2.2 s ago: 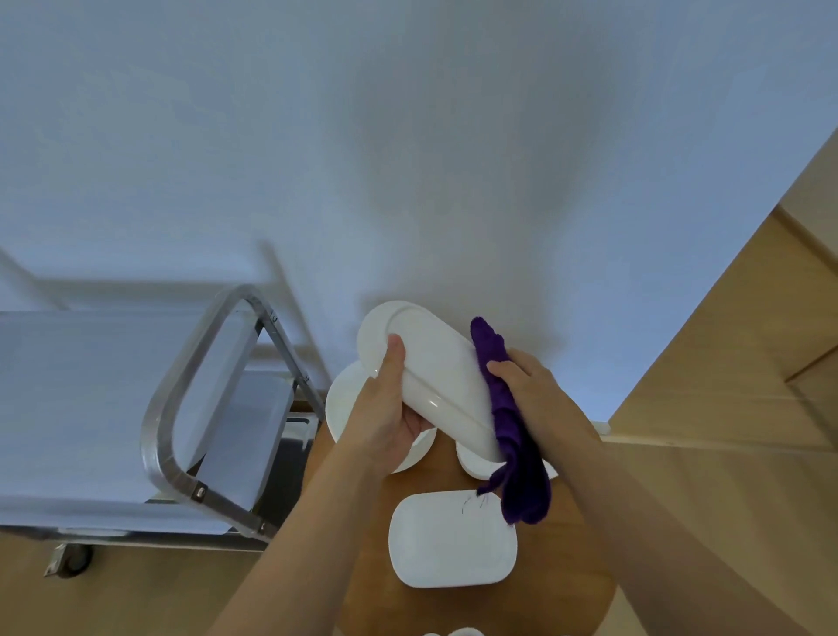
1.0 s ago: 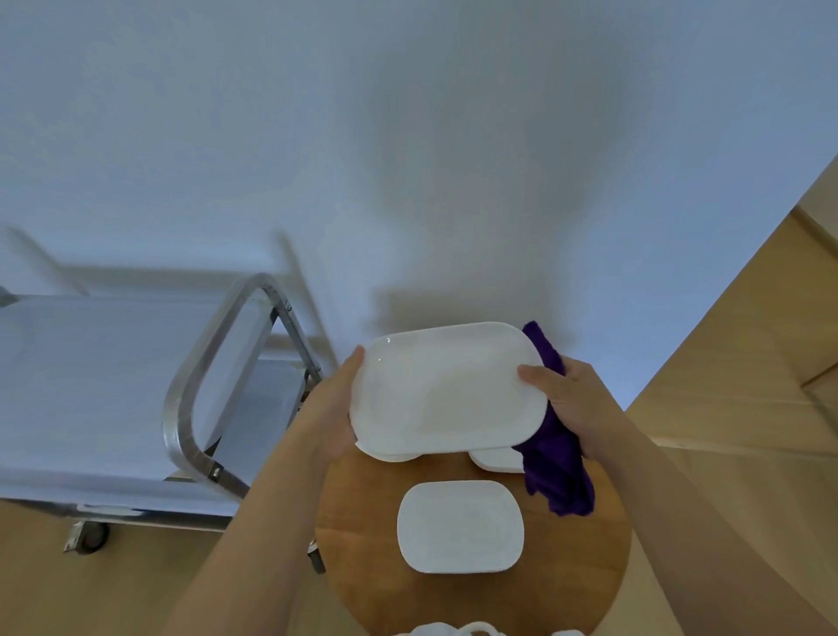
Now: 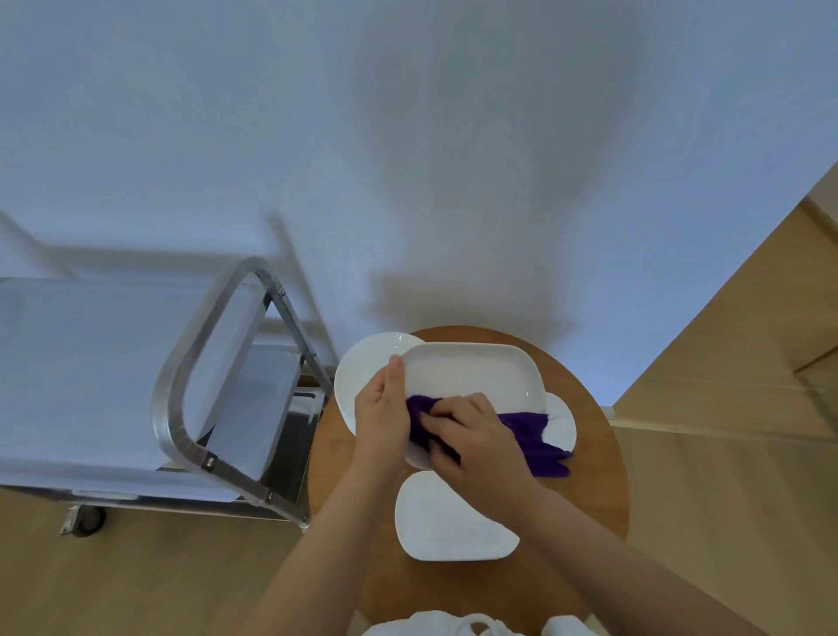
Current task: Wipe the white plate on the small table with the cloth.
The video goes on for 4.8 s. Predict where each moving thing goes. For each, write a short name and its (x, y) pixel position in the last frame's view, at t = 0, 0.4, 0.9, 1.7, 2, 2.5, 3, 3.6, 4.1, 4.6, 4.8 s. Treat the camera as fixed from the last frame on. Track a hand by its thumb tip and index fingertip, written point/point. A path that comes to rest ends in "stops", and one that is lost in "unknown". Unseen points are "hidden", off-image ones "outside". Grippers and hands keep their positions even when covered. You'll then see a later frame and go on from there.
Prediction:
purple cloth: (504, 433) (520, 453) (541, 489) (531, 496) (540, 481) (552, 472) (564, 458) (567, 390) (545, 353) (472, 351) (443, 360)
white rounded rectangular plate: (471, 397) (455, 447) (454, 506) (461, 520) stops
white rounded rectangular plate: (555, 422) (555, 422) (555, 422) (555, 422) (555, 422) (527, 366) (532, 355) (531, 298) (488, 323) (479, 361) (465, 351)
left hand: (392, 351)/(417, 364) (391, 388)/(405, 401) (397, 458)/(410, 471) (409, 481)/(392, 483) (470, 435)/(461, 446) (469, 423)/(458, 425) (456, 415)/(448, 415) (439, 371)/(453, 370) (408, 359)/(422, 365) (400, 343)/(422, 362) (380, 329)/(414, 338)
right hand: (430, 436)/(419, 417) (498, 477)/(486, 451) (537, 448)/(536, 436) (525, 453)/(526, 445) (539, 439)/(537, 433) (550, 430)/(547, 426) (566, 418)/(563, 412) (574, 343)/(577, 331) (523, 377)/(554, 340) (446, 354)/(447, 314) (418, 367)/(401, 336)

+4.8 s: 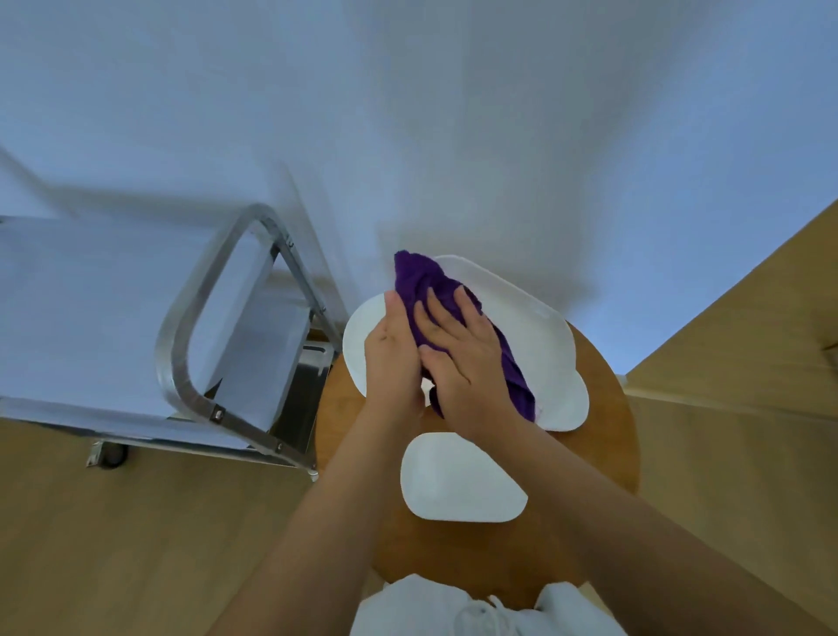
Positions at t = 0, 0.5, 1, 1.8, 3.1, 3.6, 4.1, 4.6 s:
purple cloth: (458, 328) (467, 403) (462, 336) (581, 427) (461, 303) (514, 365) (499, 327) (505, 379)
white rounded rectangular plate: (495, 334) (444, 350) (472, 305) (466, 333) hidden (468, 326) (482, 386) (469, 289)
left hand: (391, 292)/(427, 302) (404, 242)/(412, 287) (414, 306)/(439, 307) (379, 251)/(425, 263) (428, 231)/(469, 248) (419, 262)/(453, 269) (465, 286)/(506, 292) (397, 207)/(435, 218)
right hand: (431, 335)/(413, 299) (486, 449)/(457, 399) (458, 378)/(463, 348) (517, 398)/(512, 350) (460, 295)/(458, 263) (513, 320)/(537, 319) (517, 281)/(505, 254) (519, 308)/(512, 309)

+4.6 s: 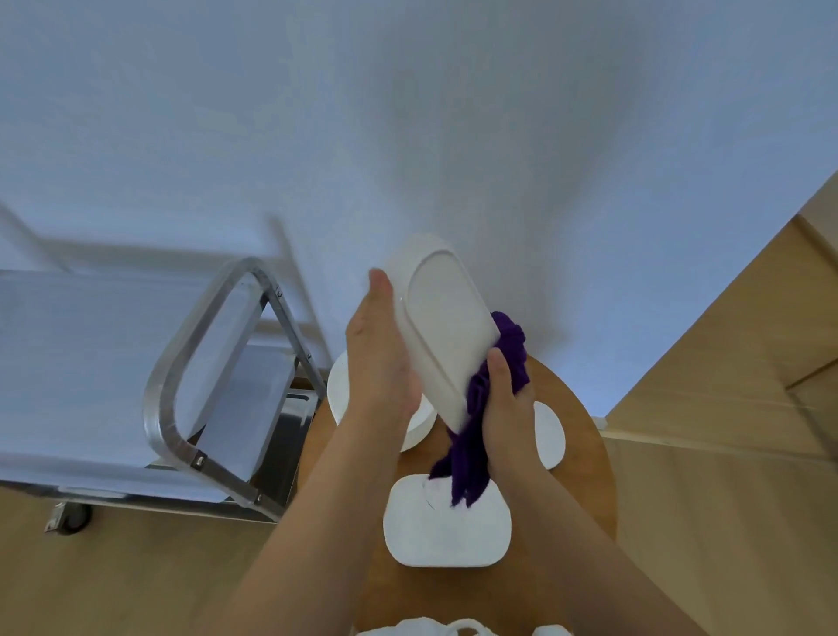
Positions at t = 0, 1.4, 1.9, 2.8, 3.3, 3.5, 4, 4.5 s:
purple cloth: (478, 413) (498, 348) (438, 389) (512, 494) (529, 510) (539, 505) (531, 495) (532, 479)
white rounded rectangular plate: (443, 330) (426, 384) (446, 366) (434, 485) (443, 524) (445, 522) (448, 527) (451, 526)
left hand: (376, 261)/(409, 269) (358, 342)/(386, 350) (374, 342)/(400, 353) (377, 427)/(386, 444) (399, 466)/(401, 494) (409, 465)/(408, 497) (400, 471)/(385, 482) (450, 458)/(439, 451)
right hand: (486, 347)/(482, 349) (484, 365)/(498, 334) (380, 409)/(385, 356) (506, 458)/(501, 445) (533, 464)/(528, 470) (545, 461)/(539, 466) (534, 455)/(528, 463) (535, 440)/(530, 449)

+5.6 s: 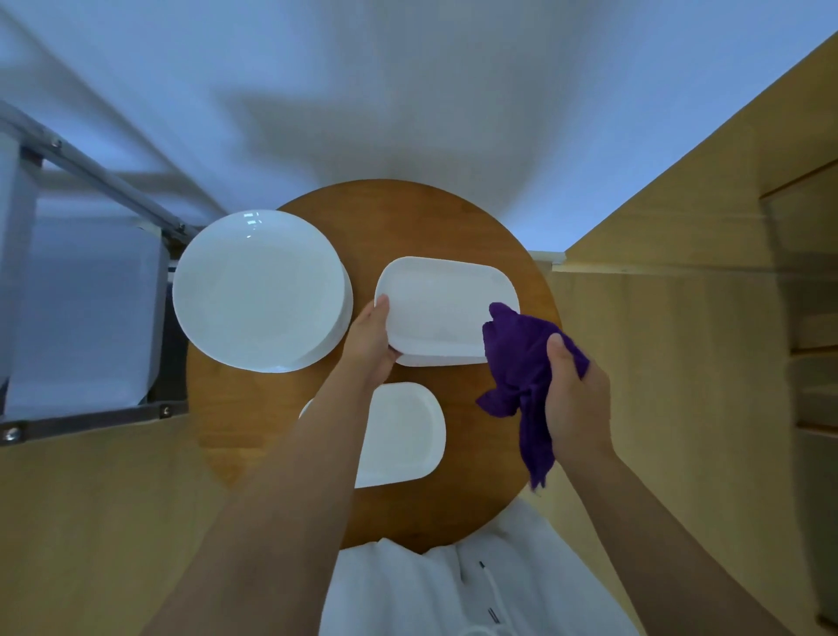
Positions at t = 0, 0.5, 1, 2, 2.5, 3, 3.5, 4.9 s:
purple cloth: (526, 378) (519, 332) (439, 335) (340, 390) (318, 418) (306, 451) (331, 450) (427, 505)
white rounded rectangular plate: (446, 307) (423, 330) (338, 375) (279, 380) (251, 370) (272, 451) (245, 579) (307, 439)
left hand: (386, 297)/(389, 292) (328, 312)/(372, 297) (198, 364)/(303, 328) (107, 306)/(235, 334) (218, 365)/(237, 353) (204, 375)/(267, 391) (236, 482)/(285, 457) (94, 450)/(209, 380)
right hand: (550, 334)/(538, 361) (497, 330)/(517, 296) (355, 341)/(396, 261) (330, 475)/(235, 445) (294, 480)/(244, 428) (342, 504)/(256, 493) (406, 476)/(293, 457) (431, 379)/(421, 390)

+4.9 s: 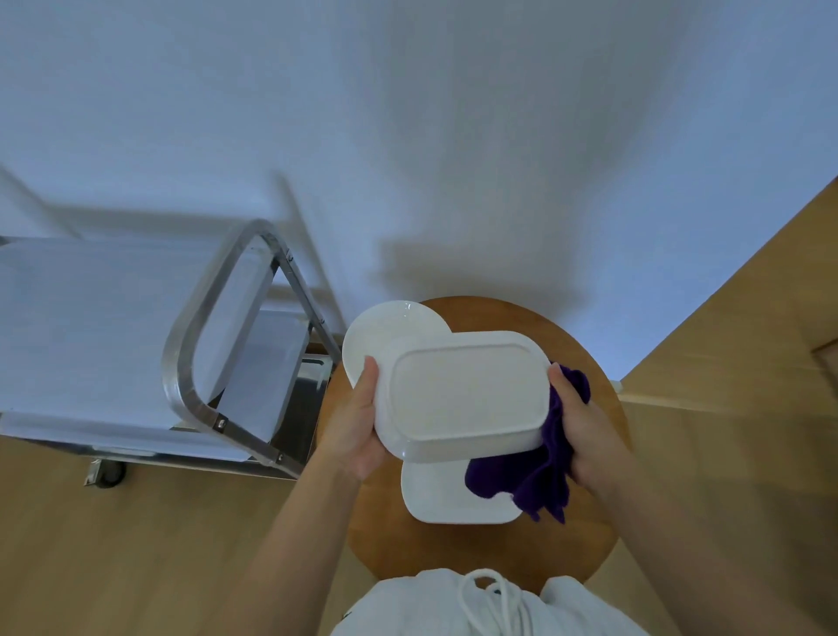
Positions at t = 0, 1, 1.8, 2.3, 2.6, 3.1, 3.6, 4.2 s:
purple cloth: (534, 466) (475, 358) (571, 421) (501, 380) (476, 438) (518, 475) (514, 491) (565, 461)
white rounded rectangular plate: (463, 395) hidden (481, 418) (458, 352) (471, 341) (467, 398) (469, 413) (462, 481)
left hand: (378, 358)/(409, 355) (420, 324)/(447, 341) (433, 358)/(459, 367) (434, 325)/(458, 327) (486, 371)/(495, 349) (403, 383)/(418, 391) (418, 425)/(417, 414) (416, 456)/(418, 453)
right hand: (542, 363)/(528, 388) (439, 375)/(447, 333) (538, 333)/(534, 355) (493, 335)/(489, 333) (467, 334)/(446, 345) (490, 391)/(488, 394) (517, 403)/(515, 425) (573, 417)/(578, 421)

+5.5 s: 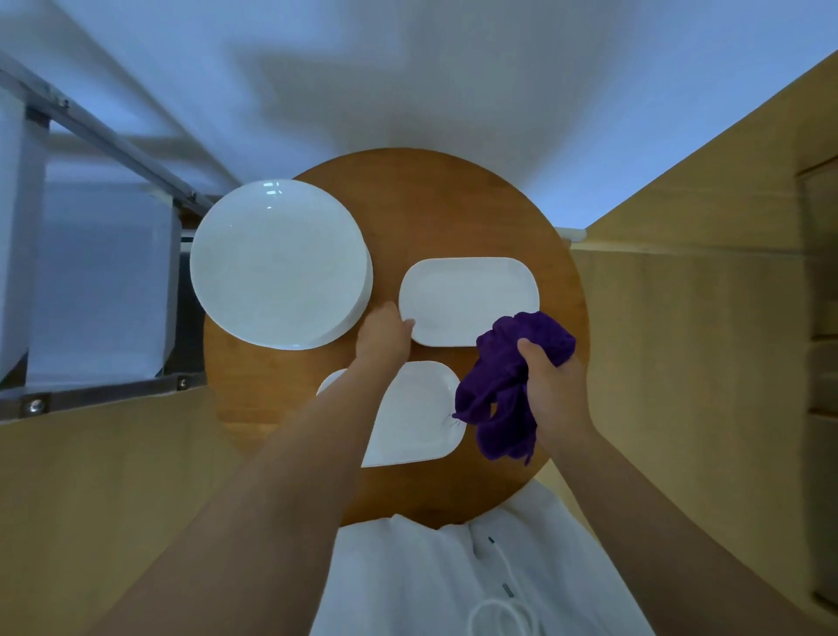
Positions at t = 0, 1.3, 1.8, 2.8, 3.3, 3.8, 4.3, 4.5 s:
purple cloth: (508, 383) (519, 359) (518, 359) (564, 352) (507, 366) (355, 337) (372, 399) (389, 401)
white rounded rectangular plate: (469, 302) (472, 298) (473, 296) (466, 353) (363, 512) (322, 545) (293, 470) (253, 492)
left hand: (409, 314)/(395, 318) (404, 308)/(387, 298) (395, 305)/(394, 303) (378, 307)/(415, 295) (275, 392)/(353, 341) (182, 375)/(259, 350) (124, 299)/(246, 298) (85, 305)/(256, 291)
right hand: (518, 336)/(523, 337) (530, 317)/(531, 321) (527, 318)/(529, 319) (571, 310)/(567, 302) (407, 328)/(459, 278) (229, 412)/(259, 340) (333, 524)/(283, 445) (384, 511)/(347, 439)

